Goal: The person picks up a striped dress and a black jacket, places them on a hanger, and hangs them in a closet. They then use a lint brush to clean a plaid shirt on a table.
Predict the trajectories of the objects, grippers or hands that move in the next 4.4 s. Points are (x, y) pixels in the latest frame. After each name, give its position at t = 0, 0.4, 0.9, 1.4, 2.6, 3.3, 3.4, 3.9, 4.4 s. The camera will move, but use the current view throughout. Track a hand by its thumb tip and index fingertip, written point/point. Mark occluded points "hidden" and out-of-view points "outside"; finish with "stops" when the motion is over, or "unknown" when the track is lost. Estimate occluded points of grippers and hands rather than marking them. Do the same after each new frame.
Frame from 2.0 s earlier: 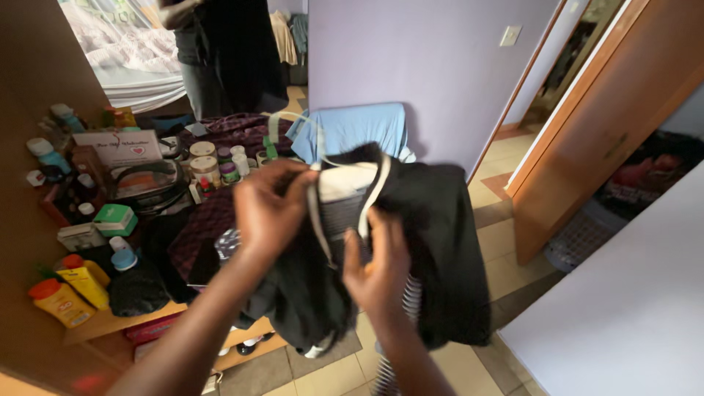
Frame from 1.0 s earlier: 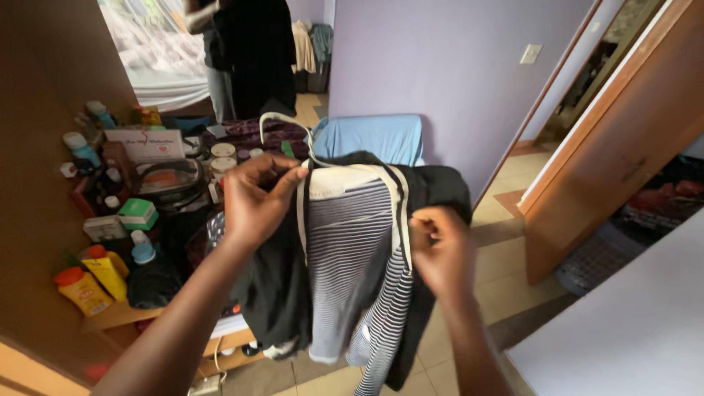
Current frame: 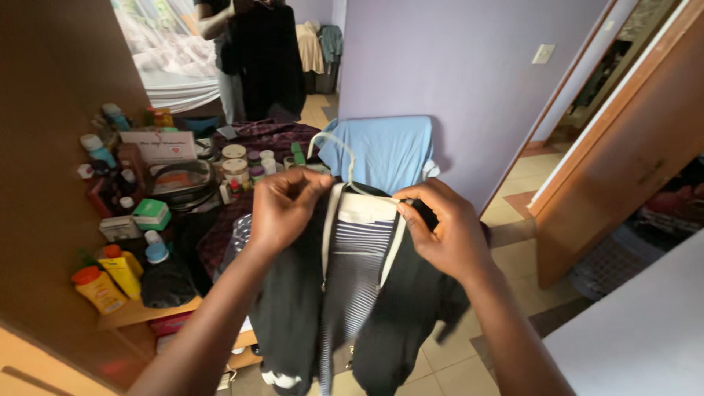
black jacket with striped lining: (354, 280) (368, 298) (380, 303) (385, 289) (380, 237) (370, 212) (382, 222) (387, 231) (376, 237)
white wire hanger: (351, 174) (355, 186) (402, 190) (415, 179) (397, 108) (350, 86) (374, 87) (400, 105) (381, 110)
left hand: (327, 180)/(326, 182) (337, 229)/(323, 226) (307, 221)/(299, 224) (372, 297)/(370, 286) (356, 133)/(347, 130) (322, 115)/(311, 114) (340, 119)/(329, 116) (360, 135)/(348, 130) (349, 142)/(336, 137)
right hand: (399, 207)/(398, 195) (387, 216)/(397, 208) (425, 220)/(434, 202) (431, 219)/(425, 203) (450, 268)/(457, 265) (414, 249)/(420, 233) (374, 256)/(385, 226) (410, 232)/(443, 224) (408, 200)/(436, 162)

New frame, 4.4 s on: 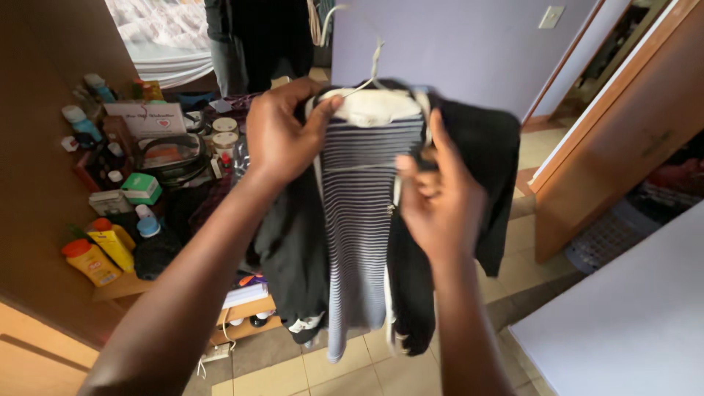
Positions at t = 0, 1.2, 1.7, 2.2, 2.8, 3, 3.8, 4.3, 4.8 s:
black jacket with striped lining: (368, 204) (334, 252) (231, 268) (62, 363) outside (13, 247) (72, 97) (84, 73) (139, 43)
white wire hanger: (375, 64) (289, 132) (173, 169) outside outside outside outside outside outside
wooden wardrobe door with gold handle: (39, 352) (39, 352) (39, 352) (39, 352) (39, 352) (39, 352) (39, 352) outside outside
left hand: (340, 99)/(327, 94) (286, 306)/(269, 278) outside outside outside outside outside outside outside
right hand: (402, 163)/(433, 121) (335, 182)/(336, 171) (228, 220)/(237, 209) outside/(13, 261) outside outside outside outside outside

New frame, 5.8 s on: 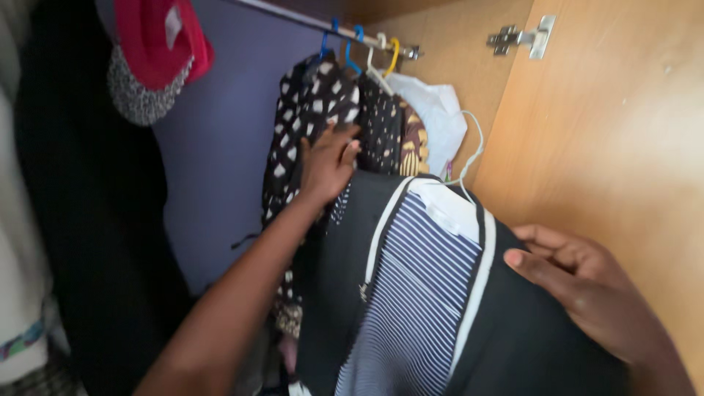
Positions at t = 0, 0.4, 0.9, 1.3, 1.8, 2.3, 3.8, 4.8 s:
black jacket with striped lining: (418, 297) (468, 267) (459, 239) (415, 247) (399, 236) (443, 246) stops
white wire hanger: (468, 167) (535, 120) (493, 76) (429, 111) (404, 112) (435, 132) hidden hidden
black garment with white squares: (308, 143) (313, 190) (296, 170) (318, 205) (304, 175) (343, 218) (352, 245) hidden
left hand: (359, 145)/(354, 127) (308, 163)/(301, 135) (271, 145)/(263, 124) (330, 215)/(315, 190) (356, 206)/(321, 171) (360, 221)/(322, 208) outside/(332, 394) unknown
right hand: (515, 258)/(509, 244) (591, 209)/(586, 201) (556, 113)/(541, 118) (442, 138)/(446, 137) (416, 158)/(423, 142) (377, 147)/(375, 130) (430, 385)/(427, 373) unknown

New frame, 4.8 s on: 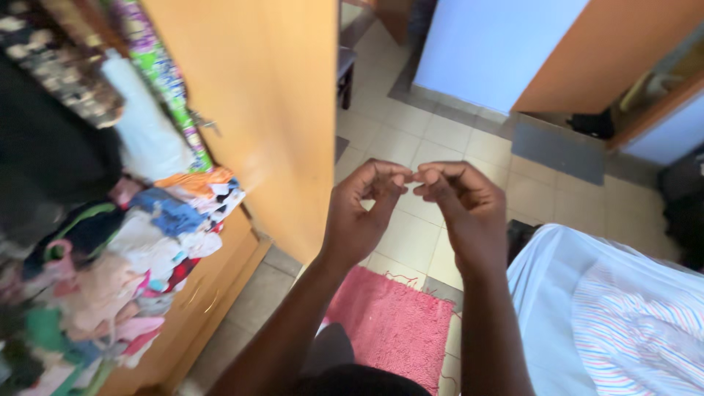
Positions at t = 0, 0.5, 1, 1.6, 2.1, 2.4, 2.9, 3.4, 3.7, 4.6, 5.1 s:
wooden wardrobe door with gold handle: (264, 110) (252, 384) outside outside outside outside outside hidden hidden hidden hidden
smartphone: hidden hidden (336, 239) (336, 239) (336, 239) (336, 239) (336, 239) (340, 225) (340, 226) (298, 245) (294, 248)
purple plaid shirt: hidden hidden (376, 176) (376, 176) (376, 176) (376, 176) (376, 176) (376, 176) (376, 176) (355, 169) (359, 170)
large black garment: hidden hidden hidden (292, 233) (292, 233) (292, 233) (292, 233) (292, 233) (292, 233) (289, 212) (293, 219)
left hand: (402, 178)/(406, 176) outside outside outside (278, 389)/(209, 395) (364, 319)/(329, 298) (373, 266)/(342, 262) (362, 241)/(330, 244) (364, 240)/(333, 244) (322, 250)/(292, 265) (318, 250)/(287, 268)
right hand: (430, 176)/(423, 172) outside outside outside (340, 364)/(332, 341) (368, 297)/(360, 291) (373, 254)/(371, 257) (372, 230)/(370, 234) (363, 226)/(362, 230) (334, 252)/(323, 232) (333, 230)/(333, 228)

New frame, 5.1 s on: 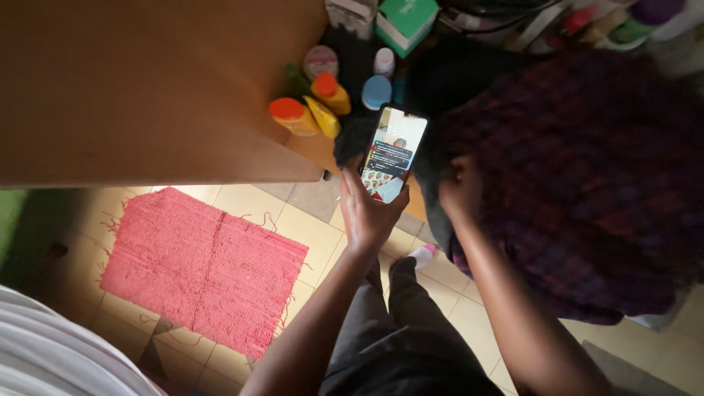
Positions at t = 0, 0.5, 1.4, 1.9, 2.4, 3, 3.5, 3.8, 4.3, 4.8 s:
smartphone: (393, 154) (414, 146) (444, 140) stops
purple plaid shirt: (572, 181) (580, 297) outside (667, 226) (644, 278) (630, 240) stops
large black garment: (445, 99) (585, 177) (589, 203) (535, 174) (542, 208) (539, 181) (540, 185) (577, 187) (540, 203) (540, 203)
small black bundled cloth: (352, 141) (352, 141) (352, 141) (352, 141) (352, 141) (352, 141) (352, 141) (352, 141) (345, 160) (504, 212)
left hand: (405, 185)/(360, 154) (419, 178)/(389, 148) (527, 198)/(515, 169) (535, 209)/(537, 211) (470, 198)/(465, 178) (530, 209)/(502, 187) (580, 270)/(573, 218) (589, 251)/(566, 210) (362, 194)/(351, 178) (456, 207)/(462, 182)
right hand: (448, 168)/(452, 165) (693, 193)/(680, 184) (685, 239)/(690, 246) (539, 247)/(559, 237) outside (582, 284)/(600, 271) (625, 295)/(622, 281) (650, 267)/(646, 251) (619, 258)/(604, 242) (625, 270)/(575, 247)

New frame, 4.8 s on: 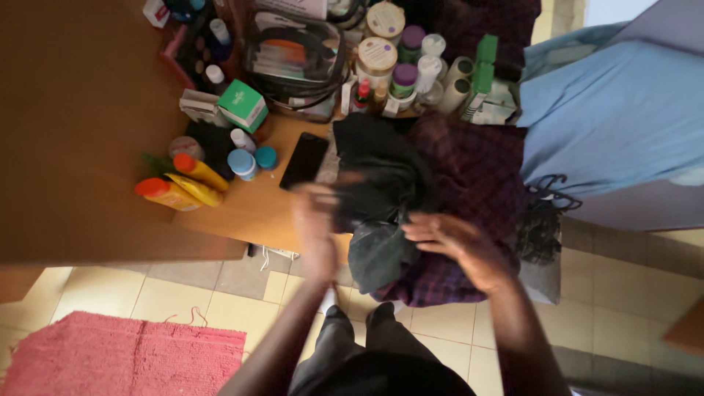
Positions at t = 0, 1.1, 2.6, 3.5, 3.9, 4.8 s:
purple plaid shirt: (468, 198) (468, 198) (429, 203) (413, 235) (431, 228) (462, 225)
large black garment: (380, 187) (341, 179) (321, 178) stops
small black bundled cloth: (357, 207) (477, 246) (419, 230) (453, 214) (449, 216) (416, 214)
left hand: (319, 213)/(321, 193) (342, 227)/(335, 199) (337, 274)/(335, 276) (333, 275)/(319, 267) (357, 233)/(349, 233) (398, 260)/(377, 221)
right hand: (436, 221)/(413, 217) (498, 225)/(487, 220) (438, 224)/(436, 205) (488, 185)/(466, 175) (443, 188)/(450, 186) (396, 240)/(407, 231)

